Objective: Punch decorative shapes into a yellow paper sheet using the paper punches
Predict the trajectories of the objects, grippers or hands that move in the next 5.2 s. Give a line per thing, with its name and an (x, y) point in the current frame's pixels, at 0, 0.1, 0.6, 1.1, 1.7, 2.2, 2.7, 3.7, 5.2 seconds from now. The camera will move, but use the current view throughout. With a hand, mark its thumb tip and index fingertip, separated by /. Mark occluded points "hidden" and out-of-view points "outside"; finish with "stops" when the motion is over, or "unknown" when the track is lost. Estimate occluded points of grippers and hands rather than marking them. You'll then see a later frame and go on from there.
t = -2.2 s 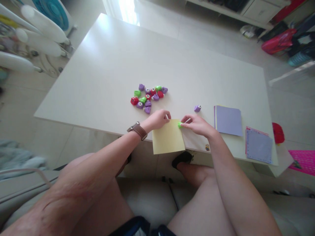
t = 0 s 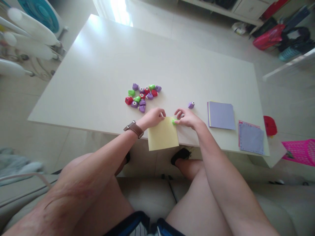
yellow paper sheet: (163, 134) (163, 135) (162, 133) (162, 133) (159, 130) stops
green paper punch: (174, 121) (175, 122) (175, 121) (183, 119) (185, 114) (190, 117) hidden hidden hidden
purple paper punch: (142, 109) (142, 109) (142, 109) (142, 109) (142, 109) (142, 109) (142, 109) (142, 109) (165, 105)
left hand: (163, 118)/(165, 119) (162, 118)/(165, 118) (162, 118)/(164, 118) (161, 118)/(164, 118) (160, 115)/(163, 115) (162, 118)/(165, 116) (162, 117)/(165, 116) (161, 118)/(165, 116) (168, 107)/(162, 100)
right hand: (174, 122)/(174, 117) (174, 122)/(174, 117) (176, 122)/(177, 116) (183, 119)/(184, 115) (185, 113)/(184, 113) (191, 117)/(190, 114) (189, 124)/(182, 121) (179, 107)/(180, 96) (172, 106)/(173, 101)

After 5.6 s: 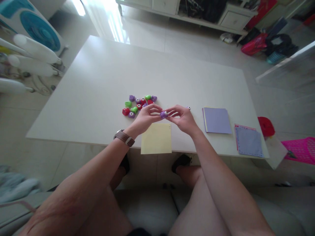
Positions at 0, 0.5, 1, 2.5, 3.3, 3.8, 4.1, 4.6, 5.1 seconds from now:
purple paper punch: (164, 114) (164, 115) (175, 119) (176, 128) stops
left hand: (166, 116)/(161, 111) (166, 121)/(163, 111) (159, 128)/(161, 122) (158, 126)/(160, 126) (159, 124)/(161, 124) stops
right hand: (162, 117)/(164, 113) (162, 117)/(163, 114) (178, 122)/(174, 119) (175, 129)/(174, 129) (175, 128)/(174, 128) stops

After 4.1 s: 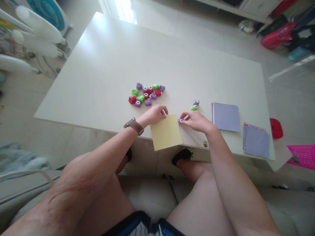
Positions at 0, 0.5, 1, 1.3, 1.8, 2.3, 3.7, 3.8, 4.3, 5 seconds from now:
purple paper punch: (181, 121) (180, 121) (179, 121) (178, 121) (177, 121) (177, 121) (177, 121) (177, 121) (187, 120) (188, 110)
right hand: (180, 121)/(179, 121) (180, 121)/(180, 121) (179, 120)/(180, 121) (178, 121)/(179, 121) (177, 121)/(178, 120) (176, 122)/(179, 118) (176, 122)/(178, 116) (176, 122)/(178, 117) (188, 119)/(188, 119) (186, 111)/(186, 111)

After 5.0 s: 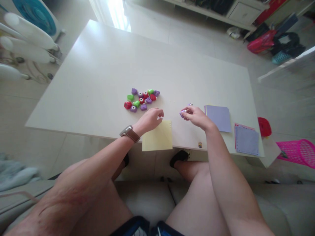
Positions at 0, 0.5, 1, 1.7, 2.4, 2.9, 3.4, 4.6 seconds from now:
purple paper punch: (183, 113) (188, 117) hidden hidden (187, 119) (187, 119) hidden hidden
purple paper punch: (144, 107) (144, 107) (144, 107) (144, 107) (144, 107) (144, 107) hidden (161, 107)
left hand: (160, 119)/(162, 119) (161, 123)/(167, 119) (161, 123)/(166, 121) (161, 123)/(166, 122) (161, 123)/(166, 122) (160, 123)/(166, 122) (150, 109)/(154, 107) (164, 108)/(163, 101)
right hand: (181, 114)/(180, 114) (188, 118)/(185, 116) (185, 123)/(181, 125) (179, 120)/(171, 115) (188, 111)/(186, 108) (189, 119)/(186, 117) (190, 116)/(189, 112) (173, 111)/(175, 109)

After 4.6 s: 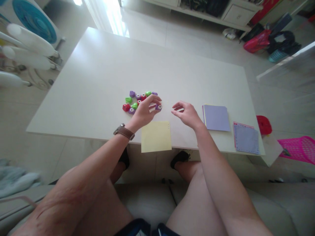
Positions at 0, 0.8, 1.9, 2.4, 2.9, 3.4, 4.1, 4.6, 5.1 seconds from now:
purple paper punch: (158, 108) (166, 110) (174, 124) (174, 124) (174, 124) (173, 124) (173, 124) (171, 125) (171, 125)
left hand: (161, 109)/(161, 102) (166, 111)/(167, 104) (156, 126)/(157, 122) (157, 119)/(159, 120) stops
right hand: (171, 111)/(172, 110) (163, 114)/(164, 107) (177, 126)/(173, 126) (177, 126)/(174, 125) (177, 126)/(174, 125) (176, 126)/(173, 125) (175, 125)/(173, 125) (171, 127)/(172, 123) (169, 125)/(174, 124)

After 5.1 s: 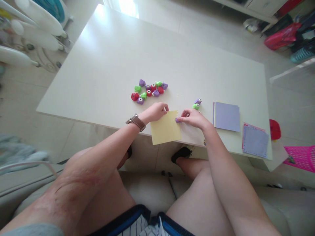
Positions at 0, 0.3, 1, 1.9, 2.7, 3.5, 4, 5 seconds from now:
purple paper punch: (178, 120) (178, 120) (178, 120) (186, 118) (190, 111) (185, 108) (183, 106) (196, 106)
right hand: (176, 120)/(182, 119) (177, 120)/(181, 117) (177, 120)/(179, 116) (184, 118)/(185, 114) (188, 112)/(187, 111) (190, 127)/(182, 116) (180, 110)/(179, 95) (198, 108)/(194, 106)

